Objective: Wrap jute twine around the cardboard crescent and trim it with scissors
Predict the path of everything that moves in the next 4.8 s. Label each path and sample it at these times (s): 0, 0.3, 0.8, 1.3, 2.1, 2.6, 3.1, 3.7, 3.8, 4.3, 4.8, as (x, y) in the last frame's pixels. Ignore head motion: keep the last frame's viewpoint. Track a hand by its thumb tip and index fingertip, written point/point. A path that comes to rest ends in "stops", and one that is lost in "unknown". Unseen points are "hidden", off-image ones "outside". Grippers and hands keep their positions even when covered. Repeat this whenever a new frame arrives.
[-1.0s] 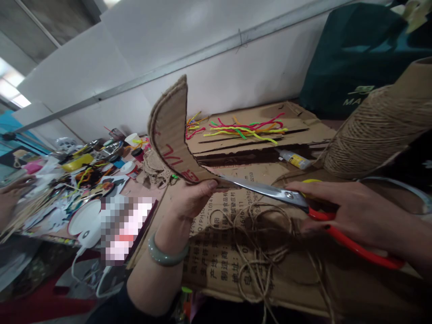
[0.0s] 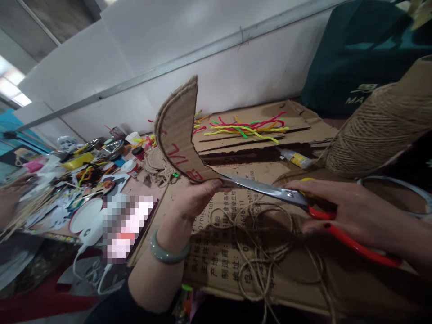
twine-edged cardboard crescent: (181, 154) (184, 154) (185, 155) (186, 155) (186, 156) (187, 156) (191, 157) (199, 157) (199, 159) (200, 160) (212, 161)
red-handled scissors: (298, 198) (297, 198) (297, 198) (298, 197) (297, 199) (297, 196) (295, 198) (298, 197) (297, 196) (295, 194) (307, 180)
left hand: (223, 181)/(223, 167) (224, 182)/(222, 166) (224, 183)/(222, 166) (223, 182)/(221, 163) (224, 184)/(225, 166) (225, 183)/(223, 170) (230, 184)/(232, 162) (214, 171)/(214, 159) (217, 170)/(215, 158) (222, 172)/(220, 158) (227, 171)/(227, 160)
right hand: (294, 222)/(280, 189) (295, 221)/(282, 188) (293, 220)/(281, 186) (293, 218)/(282, 187) (293, 219)/(281, 189) (292, 217)/(278, 188) (291, 221)/(278, 190) (295, 217)/(281, 186) (296, 217)/(281, 186) (293, 215)/(281, 185) (295, 199)/(290, 176)

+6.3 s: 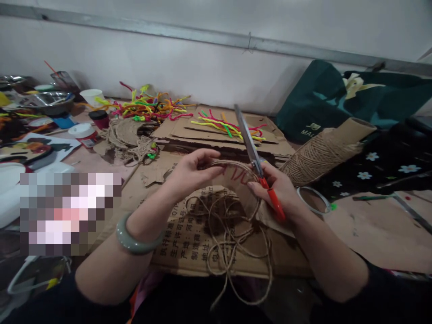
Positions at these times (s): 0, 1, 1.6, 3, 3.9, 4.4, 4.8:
twine-edged cardboard crescent: (233, 174) (204, 158) hidden (189, 152) (197, 154) stops
red-handled scissors: (259, 170) (259, 178) (246, 185) (247, 188) (253, 183) stops
right hand: (245, 184)/(246, 171) (245, 193)/(246, 169) (240, 200)/(239, 178) (239, 205)/(234, 183) (244, 204)/(243, 176) (248, 202)/(245, 175) (246, 201)/(243, 177)

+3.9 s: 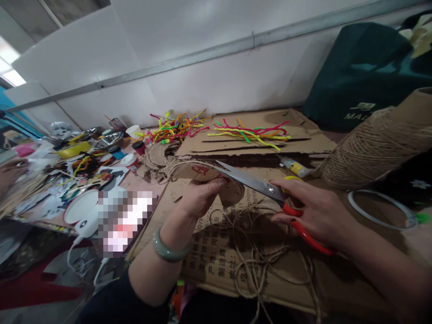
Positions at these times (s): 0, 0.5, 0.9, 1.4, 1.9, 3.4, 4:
twine-edged cardboard crescent: (208, 173) (208, 172) (208, 172) (209, 174) (210, 174) (217, 181) (218, 181)
red-handled scissors: (277, 193) (277, 193) (277, 194) (278, 194) (278, 194) (282, 201) (286, 192)
left hand: (229, 179)/(221, 168) (225, 179)/(221, 167) (228, 180)/(224, 164) (231, 183)/(225, 171) (232, 184)/(226, 173) (238, 194)/(234, 182) (238, 197)/(235, 188)
right hand: (269, 219)/(265, 186) (272, 217)/(268, 185) (269, 215)/(265, 186) (269, 213)/(264, 187) (273, 217)/(265, 187) (275, 224)/(264, 190) (278, 212)/(269, 185)

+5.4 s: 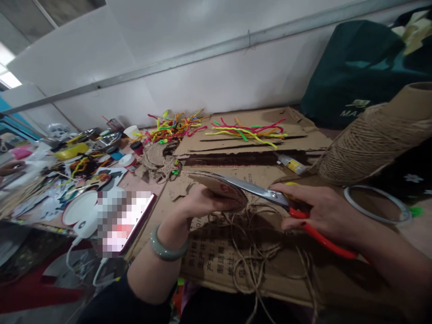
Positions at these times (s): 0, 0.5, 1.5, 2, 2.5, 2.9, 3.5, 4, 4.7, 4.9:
twine-edged cardboard crescent: (222, 188) (223, 189) (225, 189) (228, 190) (227, 192) (226, 185) (222, 174) (223, 177) (222, 179) (221, 181)
red-handled scissors: (281, 199) (282, 199) (280, 200) (283, 199) (282, 201) (287, 185) (281, 183) (280, 193) stops
left hand: (239, 207)/(240, 201) (240, 210)/(241, 202) (240, 211)/(242, 205) (241, 207)/(241, 203) (242, 210)/(244, 206) (238, 206)/(237, 195) (239, 188)/(236, 193) (239, 191)/(241, 184) (239, 193)/(238, 186) (239, 195)/(237, 191)
right hand: (276, 222)/(266, 190) (278, 222)/(268, 191) (276, 218)/(265, 194) (280, 221)/(269, 190) (279, 222)/(267, 195) (279, 204)/(272, 183) (275, 195)/(273, 181) (274, 211)/(266, 188) (276, 213)/(267, 187) (277, 212)/(270, 189)

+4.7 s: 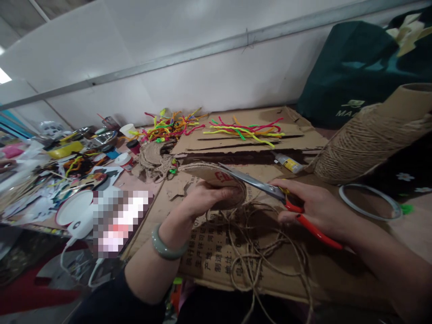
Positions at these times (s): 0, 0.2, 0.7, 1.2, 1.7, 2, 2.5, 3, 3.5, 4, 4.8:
twine-edged cardboard crescent: (219, 178) (219, 180) (219, 182) (219, 182) (219, 179) (221, 180) (228, 186) (229, 190) (229, 193) (230, 191) (230, 195)
red-handled scissors: (278, 193) (279, 193) (279, 195) (279, 196) (281, 187) (283, 184) (281, 193) (283, 195) (284, 198) (286, 196) (286, 200)
left hand: (237, 191)/(236, 185) (237, 194)/(234, 190) (238, 195)/(236, 192) (238, 195)/(235, 189) (237, 194)/(235, 187) (239, 195)/(237, 188) (240, 203)/(240, 201) (242, 207)/(243, 202) (242, 209)/(244, 207) (239, 212)/(242, 205) (237, 215)/(242, 211)
right hand: (273, 211)/(264, 186) (274, 211)/(267, 187) (274, 215)/(266, 187) (271, 215)/(265, 187) (273, 206)/(268, 182) (274, 199)/(271, 180) (278, 212)/(269, 185) (280, 215)/(269, 187) (278, 220)/(269, 189) (281, 215)/(270, 186) (283, 218)/(270, 196)

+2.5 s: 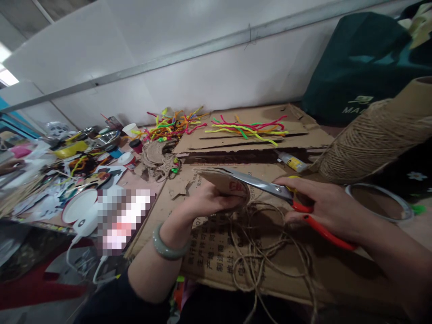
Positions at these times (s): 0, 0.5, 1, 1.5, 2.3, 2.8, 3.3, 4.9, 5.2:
twine-edged cardboard crescent: (229, 185) (231, 190) (231, 193) (232, 191) (232, 194) (233, 189) (231, 189) (236, 191) (238, 189)
red-handled scissors: (284, 193) (286, 195) (287, 198) (290, 195) (289, 200) (290, 193) (289, 197) (290, 187) (287, 175)
left hand: (242, 203)/(242, 201) (244, 207)/(246, 202) (244, 209)/(246, 207) (241, 212)/(245, 204) (239, 215)/(244, 210) (238, 212)/(242, 206) (241, 210)/(243, 202) (242, 213)/(240, 207) (248, 209)/(249, 200)
right hand: (281, 212)/(272, 184) (284, 215)/(272, 186) (282, 221)/(272, 189) (285, 215)/(273, 186) (286, 218)/(273, 195) (286, 211)/(275, 185) (285, 216)/(272, 191) (281, 206)/(276, 181) (276, 194)/(275, 177)

